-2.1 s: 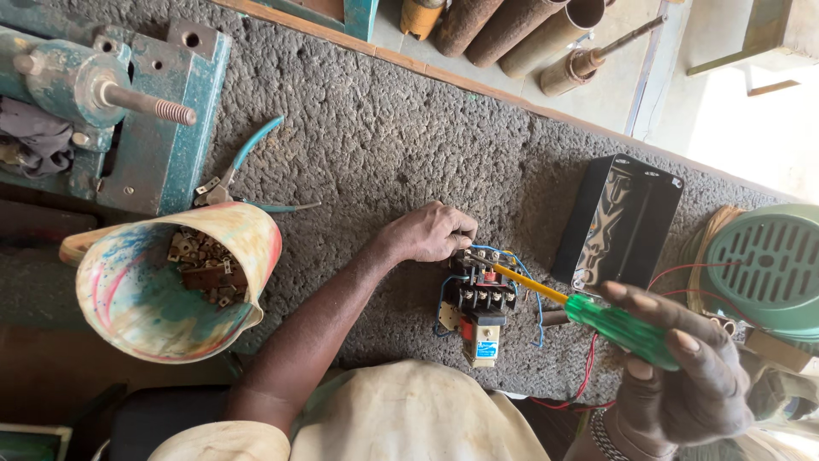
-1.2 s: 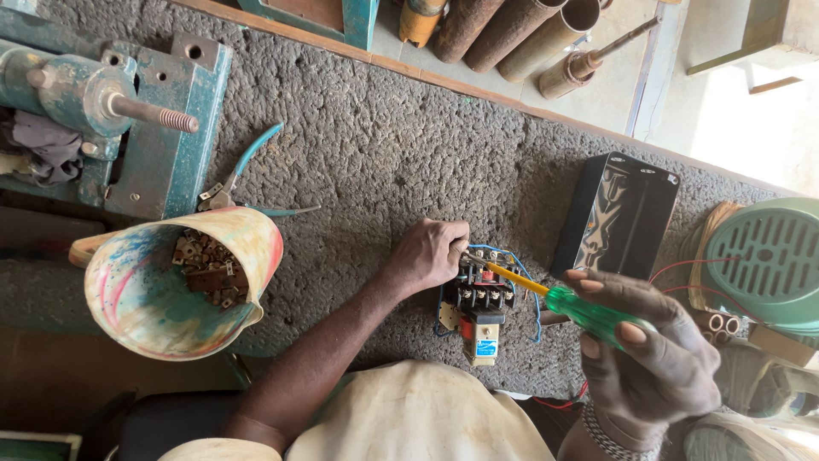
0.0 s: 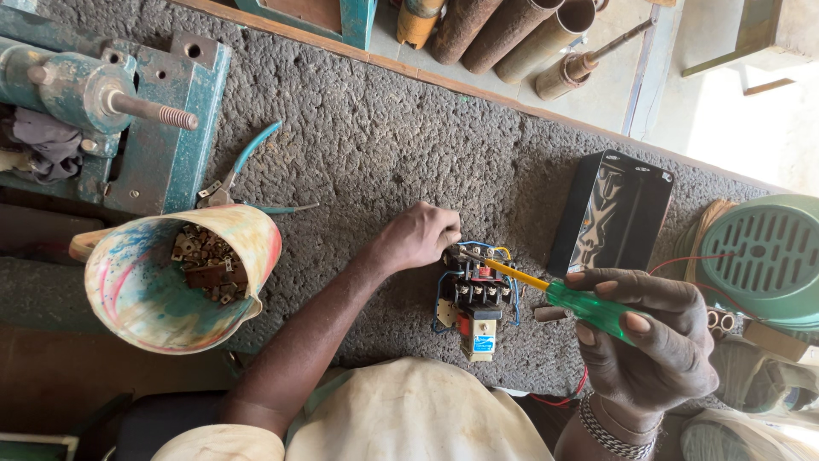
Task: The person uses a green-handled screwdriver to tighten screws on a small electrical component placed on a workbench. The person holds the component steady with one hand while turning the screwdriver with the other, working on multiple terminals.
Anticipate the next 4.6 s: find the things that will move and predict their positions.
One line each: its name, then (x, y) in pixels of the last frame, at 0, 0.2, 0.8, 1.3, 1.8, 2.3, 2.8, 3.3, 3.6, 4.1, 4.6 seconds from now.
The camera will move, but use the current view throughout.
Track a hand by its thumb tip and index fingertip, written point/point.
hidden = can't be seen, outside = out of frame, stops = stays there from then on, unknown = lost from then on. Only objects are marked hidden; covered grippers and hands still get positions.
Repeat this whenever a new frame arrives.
left hand: (455, 235)/(447, 238) (460, 237)/(461, 235) (458, 237)/(466, 233) (460, 235)/(474, 231) (461, 242)/(460, 238) (459, 241)/(459, 239) (456, 238)/(455, 239) (454, 241)/(449, 245) (458, 250)/(456, 248) stops
right hand: (581, 327)/(627, 311) (584, 326)/(630, 312) (589, 328)/(641, 313) (590, 326)/(642, 311) (591, 327)/(644, 311) (588, 326)/(645, 312) (589, 318)/(654, 309) (600, 324)/(658, 313) (587, 323)/(670, 304) (576, 352)/(625, 344) (597, 338)/(651, 293)

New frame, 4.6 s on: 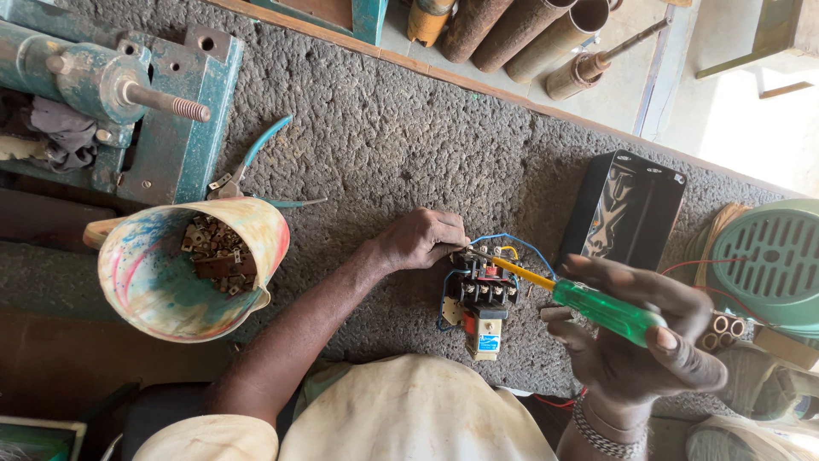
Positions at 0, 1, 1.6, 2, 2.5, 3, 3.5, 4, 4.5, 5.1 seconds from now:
green-handled screwdriver with yellow shaft: (561, 289) (563, 306) (563, 296) (566, 295) (569, 293) (556, 303) (546, 295) (542, 286) (531, 297) (543, 288)
left hand: (459, 254)/(466, 248) (447, 264)/(463, 248) (464, 312)/(465, 240) (465, 306)/(466, 246) stops
right hand: (601, 340)/(657, 295) (633, 360)/(639, 329) (660, 332)/(607, 281) (660, 341)/(620, 295) (622, 339)/(671, 294) (592, 309)/(676, 284) (593, 324)/(603, 296) (625, 297)/(580, 281) (571, 360)/(566, 325) (580, 299)/(599, 284)

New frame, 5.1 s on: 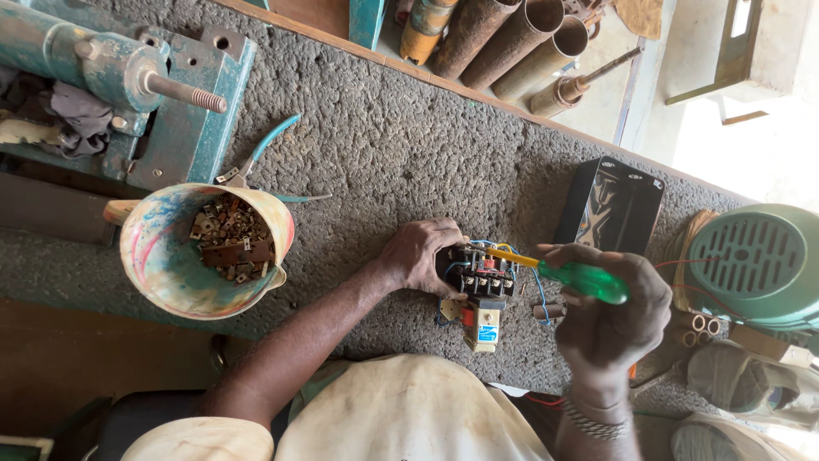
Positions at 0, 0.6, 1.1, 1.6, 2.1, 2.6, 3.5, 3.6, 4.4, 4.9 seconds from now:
green-handled screwdriver with yellow shaft: (545, 266) (758, 348) (571, 292) (568, 287) (554, 285) (540, 291) (529, 308) (526, 311) (518, 349) (525, 356)
black electrical contactor with wires and blue label: (481, 287) (482, 284) (480, 282) (478, 281) (468, 282) (471, 277) (471, 273) (470, 273) (467, 277) (474, 283)
left hand: (463, 299)/(461, 242) (468, 227)/(459, 238) (475, 241)/(485, 222) (471, 235)/(495, 210) (475, 233)/(475, 231) (486, 230)/(489, 229) (498, 230)/(497, 226) (497, 230)/(497, 225) (491, 238)/(494, 230) (517, 244)/(507, 221)
right hand: (579, 276)/(597, 259) (791, 370)/outside (557, 287)/(568, 266) (549, 277)/(569, 265) (543, 274)/(547, 270) (533, 282)/(537, 274) (519, 295)/(527, 302) (516, 298)/(525, 306) (509, 317)/(505, 312) (501, 330)/(502, 322)

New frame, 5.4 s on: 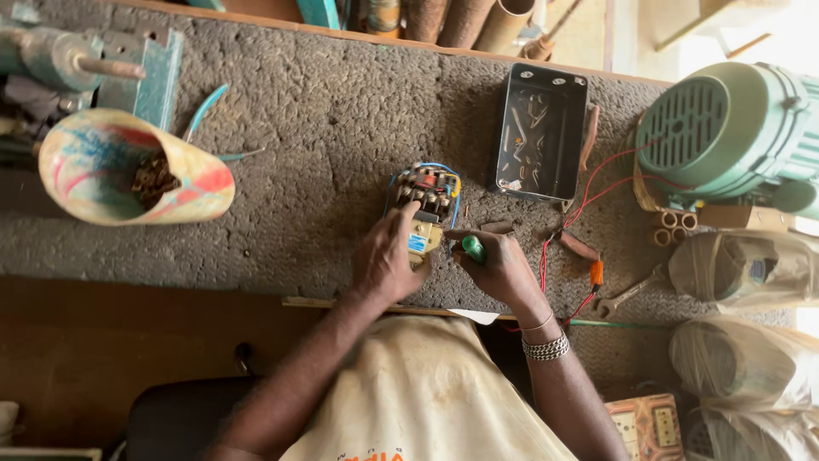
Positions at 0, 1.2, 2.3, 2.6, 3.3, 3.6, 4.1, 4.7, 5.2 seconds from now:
green-handled screwdriver with yellow shaft: (476, 251) (539, 250) (618, 276) (561, 248) (472, 218) (445, 214) (437, 209) (396, 208) (381, 206)
left hand: (427, 256)/(414, 199) (378, 222)/(379, 222) (388, 226)/(386, 224) (389, 223)/(388, 223) (394, 221)/(388, 220) stops
right hand: (455, 256)/(449, 233) (508, 254)/(535, 236) (693, 302)/(651, 267) (593, 271)/(612, 230) (491, 219)/(578, 210) (453, 218)/(522, 205) (448, 209)/(504, 192) (418, 225)/(438, 190) (398, 236)/(406, 195)

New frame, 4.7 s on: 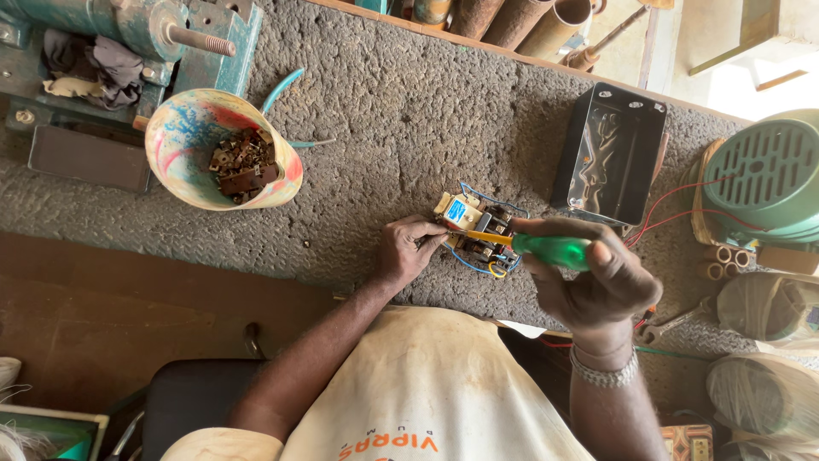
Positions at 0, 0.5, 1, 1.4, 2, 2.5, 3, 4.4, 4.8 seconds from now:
green-handled screwdriver with yellow shaft: (520, 242) (507, 238) (505, 235) (509, 237) (501, 233) (505, 232) (621, 271) (549, 261) (534, 271)
black electrical contactor with wires and blue label: (480, 229) (480, 229) (479, 229) (480, 230) (477, 231) (474, 232) (487, 235) (455, 242) (454, 245)
left hand: (445, 235)/(443, 230) (445, 236)/(444, 231) (445, 236)/(443, 231) (444, 236)/(443, 233) (444, 237)/(442, 234) (444, 239)/(441, 236) (451, 240)/(450, 182) (472, 223)/(477, 215) (467, 217)/(463, 214)
right hand: (527, 258)/(594, 235) (503, 267)/(569, 238) (495, 255)/(564, 219) (509, 248)/(571, 232) (517, 227)/(526, 208) (514, 228)/(534, 203) (595, 271)/(604, 239) (528, 259)/(529, 240) (516, 268)/(517, 251)

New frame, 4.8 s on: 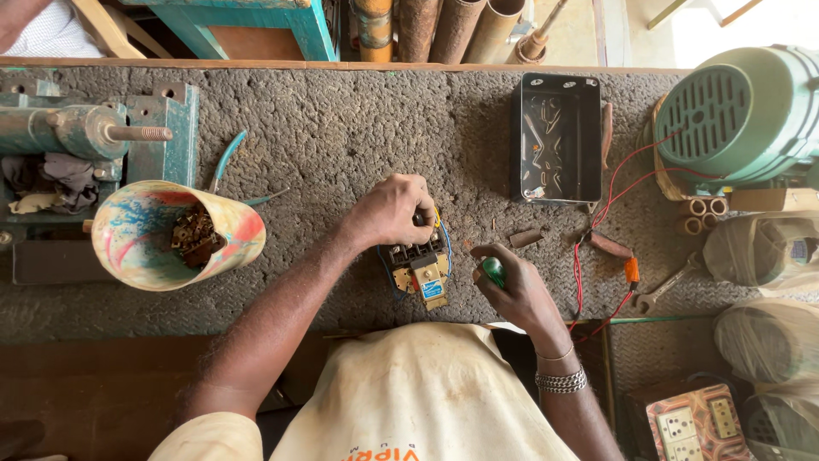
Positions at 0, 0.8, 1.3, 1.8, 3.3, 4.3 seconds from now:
green-handled screwdriver with yellow shaft: (493, 270) (486, 270) (543, 249) (574, 285) (513, 318) (522, 301)
right hand: (473, 271)/(474, 254) (466, 271)/(470, 251) (551, 245)/(569, 228) (538, 268)/(559, 262) (482, 313)/(485, 298) (490, 294)/(491, 282)

